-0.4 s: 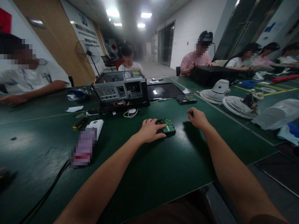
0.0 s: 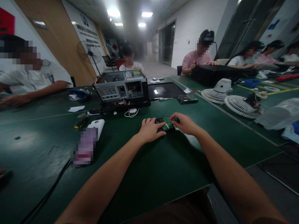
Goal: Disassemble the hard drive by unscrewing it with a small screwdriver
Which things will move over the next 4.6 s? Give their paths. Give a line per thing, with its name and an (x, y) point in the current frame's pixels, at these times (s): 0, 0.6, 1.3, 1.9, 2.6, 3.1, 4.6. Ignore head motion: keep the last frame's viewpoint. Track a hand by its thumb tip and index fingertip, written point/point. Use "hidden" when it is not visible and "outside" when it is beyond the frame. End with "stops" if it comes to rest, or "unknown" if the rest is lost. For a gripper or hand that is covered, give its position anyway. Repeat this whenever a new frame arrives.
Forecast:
black hard drive with green circuit board: (164, 125) (164, 125) (164, 125) (162, 127) (166, 134) stops
small green-handled screwdriver: (178, 120) (176, 123) (180, 118) (180, 123) (185, 120) (184, 122) (177, 111)
left hand: (166, 132)/(165, 123) (166, 132)/(165, 123) (166, 132)/(165, 123) (164, 124)/(157, 118) (155, 125)/(154, 124) (156, 118)/(152, 126) (158, 124)/(158, 123)
right hand: (173, 121)/(171, 120) (171, 127)/(169, 126) (173, 120)/(172, 119) (174, 127)/(171, 123) (176, 120)/(176, 118) (177, 115)/(179, 116) (176, 110)/(179, 102)

